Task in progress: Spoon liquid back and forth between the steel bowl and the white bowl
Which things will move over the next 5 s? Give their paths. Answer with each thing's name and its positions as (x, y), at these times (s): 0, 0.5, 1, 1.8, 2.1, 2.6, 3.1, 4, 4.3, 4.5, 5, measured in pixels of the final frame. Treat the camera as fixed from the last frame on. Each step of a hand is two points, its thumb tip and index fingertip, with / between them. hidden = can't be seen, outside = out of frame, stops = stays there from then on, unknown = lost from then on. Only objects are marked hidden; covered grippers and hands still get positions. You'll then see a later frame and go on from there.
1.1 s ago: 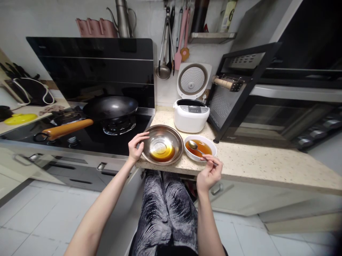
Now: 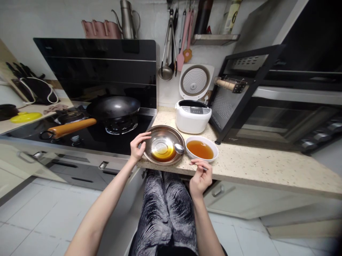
metal spoon: (189, 156) (175, 160) (174, 160) (173, 159) (173, 159) (179, 158) (194, 154) (197, 154) (201, 154) (193, 155) (177, 159)
right hand: (201, 166)/(197, 166) (184, 165)/(179, 166) (183, 165)/(178, 167) (184, 165)/(179, 166) (186, 165)/(181, 166) (192, 164)/(187, 165) (208, 161)/(203, 161) (196, 164)/(190, 161) (206, 165)/(201, 163) (201, 166)/(196, 165) (187, 164)/(181, 165)

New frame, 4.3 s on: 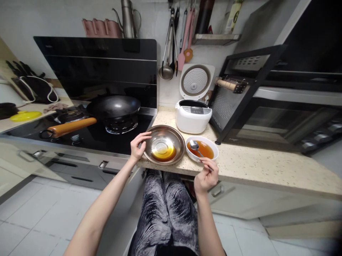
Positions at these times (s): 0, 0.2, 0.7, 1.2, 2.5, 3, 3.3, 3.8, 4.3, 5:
metal spoon: (201, 154) (193, 155) (177, 159) (176, 160) (174, 159) (179, 158) (187, 154) (202, 153) (198, 153) (197, 156)
right hand: (206, 165)/(201, 163) (201, 166)/(196, 165) (187, 163)/(181, 165) (186, 164)/(180, 165) (187, 164)/(181, 165) (191, 163)/(186, 164) (200, 161)/(195, 162) (216, 161)/(210, 161) (199, 164)/(193, 160) (209, 166)/(205, 166)

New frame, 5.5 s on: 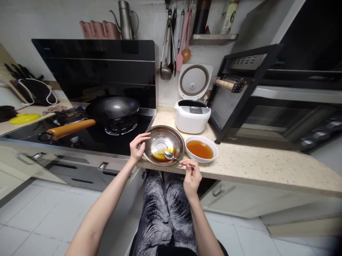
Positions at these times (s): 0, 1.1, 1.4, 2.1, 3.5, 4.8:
metal spoon: (177, 160) (175, 160) (174, 160) (175, 158) (197, 153) (178, 160)
right hand: (189, 164)/(184, 166) (185, 163)/(180, 165) (185, 163)/(180, 166) (188, 163)/(183, 165) (196, 163)/(191, 159) (188, 163)/(183, 165)

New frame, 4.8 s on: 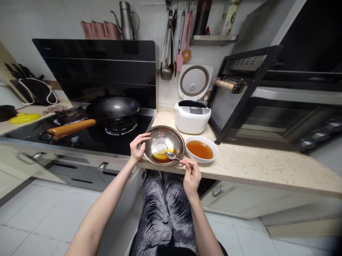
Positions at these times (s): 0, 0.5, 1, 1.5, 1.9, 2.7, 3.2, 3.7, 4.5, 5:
metal spoon: (178, 160) (178, 160) (177, 161) (174, 160) (177, 159) (191, 148) (204, 152) (203, 151) (180, 158) (177, 160)
right hand: (188, 163)/(183, 165) (187, 163)/(182, 166) (188, 165)/(182, 167) (187, 165)/(182, 167) (190, 163)/(185, 166) (207, 152)/(201, 153) (213, 159)/(207, 157) (202, 162)/(196, 159) (192, 160)/(187, 161) (187, 160)/(182, 162)

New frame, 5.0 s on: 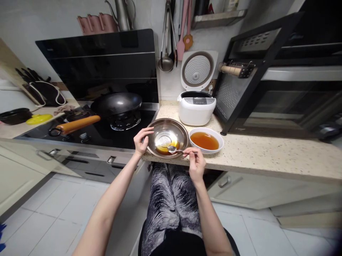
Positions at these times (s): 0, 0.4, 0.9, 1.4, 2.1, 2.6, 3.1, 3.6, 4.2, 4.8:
metal spoon: (181, 151) (180, 151) (177, 152) (180, 150) (190, 146) (200, 142) (207, 144) (204, 144) (200, 145) (183, 150)
right hand: (191, 152)/(186, 153) (192, 152)/(187, 154) (191, 151)/(186, 153) (195, 150)/(191, 153) (205, 150)/(200, 152) (217, 147)/(211, 149) (217, 151)/(212, 150) (204, 153)/(199, 151) (215, 153)/(209, 153) (196, 151)/(191, 152)

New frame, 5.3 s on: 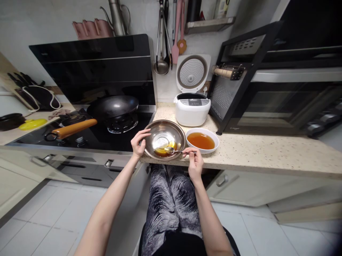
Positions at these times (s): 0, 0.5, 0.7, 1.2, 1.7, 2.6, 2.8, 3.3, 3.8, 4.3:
metal spoon: (178, 151) (177, 152) (176, 152) (178, 151) (186, 145) (203, 142) (202, 142) (199, 143) (186, 148) (178, 151)
right hand: (191, 151)/(186, 153) (190, 151)/(185, 153) (189, 151)/(185, 153) (192, 150)/(188, 152) (202, 148)/(197, 149) (213, 148)/(207, 147) (206, 150)/(200, 148) (198, 152)/(194, 150) (197, 152)/(192, 152) (189, 151)/(184, 153)

